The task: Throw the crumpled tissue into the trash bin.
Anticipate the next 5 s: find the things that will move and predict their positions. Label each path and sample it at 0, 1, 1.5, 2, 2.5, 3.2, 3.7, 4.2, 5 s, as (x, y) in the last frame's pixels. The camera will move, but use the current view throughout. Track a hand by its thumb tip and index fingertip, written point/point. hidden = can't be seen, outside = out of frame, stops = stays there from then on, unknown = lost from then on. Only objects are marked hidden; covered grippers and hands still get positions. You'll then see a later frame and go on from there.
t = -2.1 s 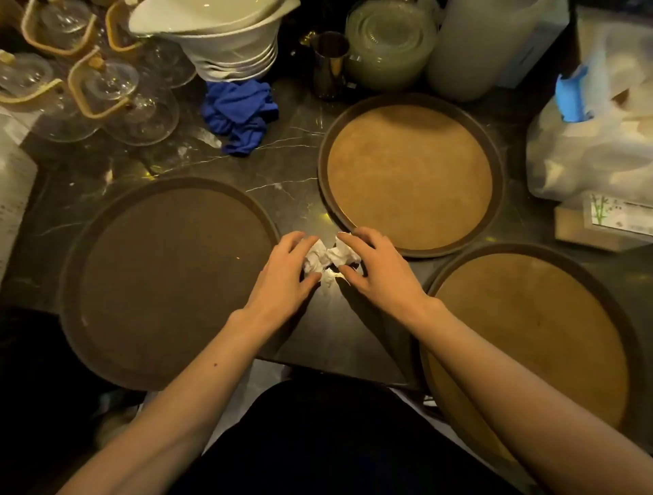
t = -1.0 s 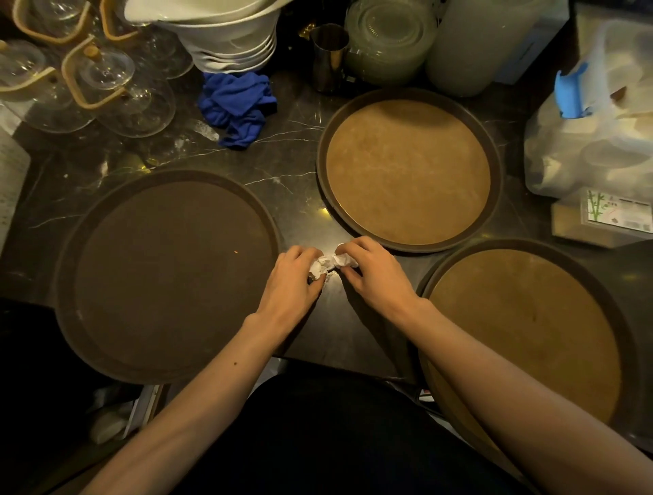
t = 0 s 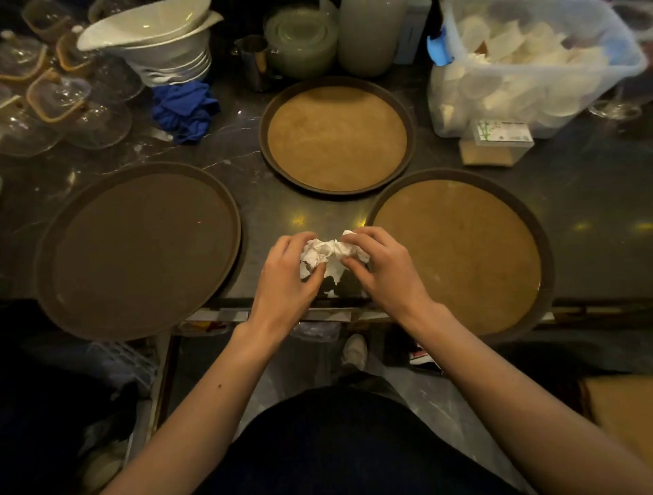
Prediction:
crumpled white tissue: (314, 256) (497, 439) outside outside (581, 451) (539, 396) (491, 375) (459, 361) (455, 359)
crumpled white tissue: (349, 250) (571, 478) outside outside (622, 475) (584, 417) (516, 382) (478, 367) (472, 364)
left hand: (323, 266)/(319, 241) (496, 451)/(508, 416) outside outside (570, 458)/(571, 428) (535, 405)/(528, 384) (488, 383)/(481, 368) (458, 366)/(451, 356) (455, 363)/(448, 351)
right hand: (346, 262)/(344, 242) (555, 491)/(575, 461) outside outside (607, 482)/(614, 455) (578, 421)/(579, 405) (514, 388)/(514, 376) (478, 370)/(477, 358) (469, 365)/(472, 356)

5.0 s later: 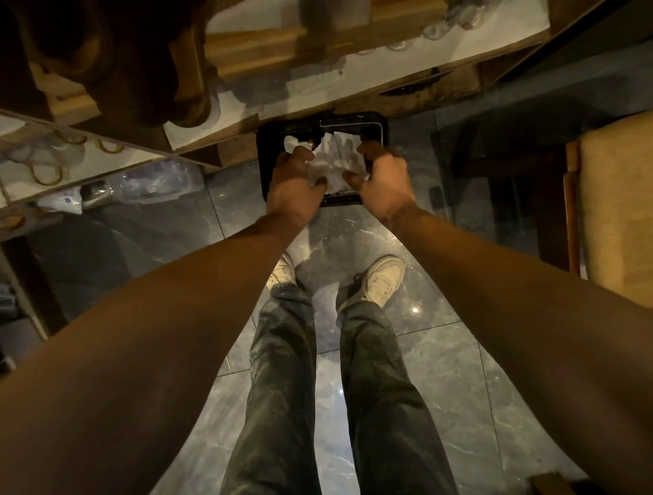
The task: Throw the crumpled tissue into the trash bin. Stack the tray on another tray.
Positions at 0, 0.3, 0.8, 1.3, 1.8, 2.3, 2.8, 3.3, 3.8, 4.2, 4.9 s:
left hand: (322, 179)/(311, 159) (321, 185)/(313, 172) (321, 188)/(313, 172) (277, 314)/(259, 258) unknown
right hand: (348, 175)/(356, 155) (351, 178)/(353, 162) (348, 186)/(352, 161) (344, 305)/(349, 237) unknown

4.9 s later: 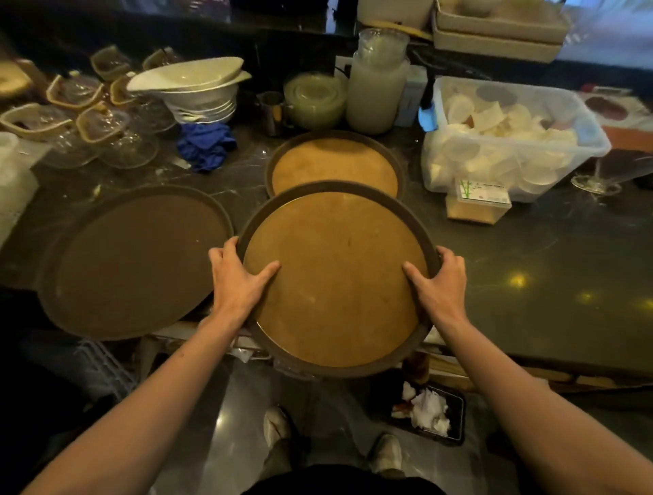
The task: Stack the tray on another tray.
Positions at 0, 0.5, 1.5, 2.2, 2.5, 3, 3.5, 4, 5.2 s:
round tan tray with dark rim: (336, 278) (306, 250) (339, 196) (336, 184) (335, 184) (335, 186) (336, 178) stops
left hand: (280, 262)/(236, 236) (252, 224)/(218, 196) (295, 174)/(263, 156) (298, 166)/(272, 149) (296, 167)/(271, 150) (294, 169)/(269, 151) (291, 179)/(271, 159) (250, 205)/(233, 191) (64, 280)/(37, 269)
right hand: (406, 262)/(434, 247) (377, 241)/(406, 232) (396, 183)/(416, 181) (392, 175)/(408, 171) (393, 178)/(408, 172) (392, 181)/(409, 175) (384, 190)/(399, 176) (316, 200)/(320, 179) (194, 230)/(207, 199)

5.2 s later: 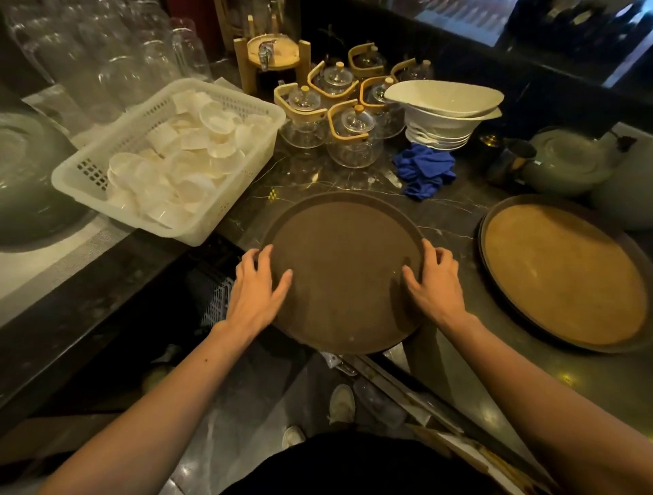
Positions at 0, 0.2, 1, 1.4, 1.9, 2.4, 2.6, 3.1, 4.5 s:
round dark brown tray: (343, 272) (343, 275) (343, 282) (387, 276) (474, 300) (555, 310) (556, 300) (555, 279) (554, 275)
left hand: (289, 270)/(268, 246) (294, 265)/(269, 245) (297, 257)/(258, 228) (341, 241)/(315, 201) (438, 253)/(406, 206) (525, 268)/(490, 226) (529, 257)/(494, 218) (526, 237)/(498, 202) (514, 239)/(487, 205)
right hand: (405, 267)/(426, 240) (410, 262)/(433, 238) (408, 270)/(439, 254) (460, 287)/(504, 280) (572, 329)/(625, 335) outside outside (652, 299)/outside (638, 302)/outside

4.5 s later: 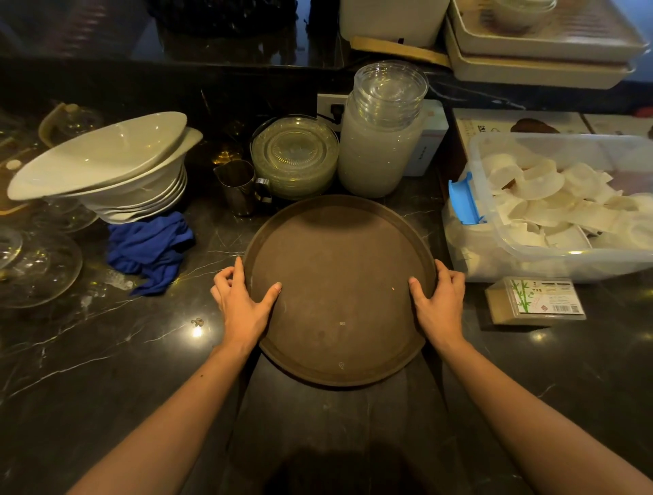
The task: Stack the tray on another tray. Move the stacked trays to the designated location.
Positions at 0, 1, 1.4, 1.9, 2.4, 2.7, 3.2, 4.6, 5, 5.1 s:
round dark brown tray: (339, 291) (339, 290) (339, 290) (339, 290) (339, 290) (340, 289) (339, 309) hidden hidden hidden
left hand: (279, 283)/(236, 257) (287, 336)/(262, 300) (298, 361)/(272, 326) (270, 361)/(248, 319) (268, 296)/(236, 268) (272, 281)/(236, 265) (273, 296)/(231, 296) unknown
right hand: (412, 279)/(440, 261) (426, 337)/(442, 308) (421, 349)/(432, 316) (401, 354)/(428, 318) (411, 290)/(444, 269) (412, 284)/(441, 276) (411, 290)/(435, 298) unknown

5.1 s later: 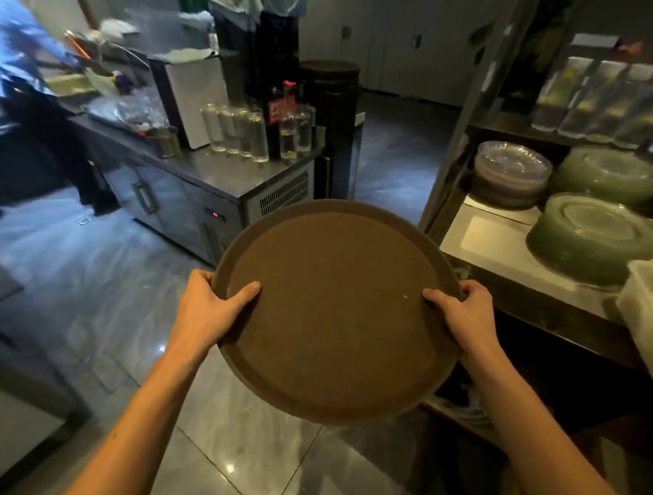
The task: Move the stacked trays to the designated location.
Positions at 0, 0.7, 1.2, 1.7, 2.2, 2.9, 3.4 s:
round dark brown tray: (337, 310) (297, 188) (317, 122) (351, 86) (354, 66) (336, 66) (329, 71)
left hand: (259, 279)/(224, 282) (241, 164)/(218, 168) (278, 102)/(262, 102) (314, 70)/(307, 69) (321, 56)/(316, 57) (318, 64)/(315, 63) (313, 67)/(310, 67)
right hand: (422, 281)/(444, 282) (350, 164)/(362, 168) (360, 109)/(369, 112) (385, 75)/(390, 79) (383, 55)/(385, 62) (352, 56)/(353, 58) (344, 61)/(345, 65)

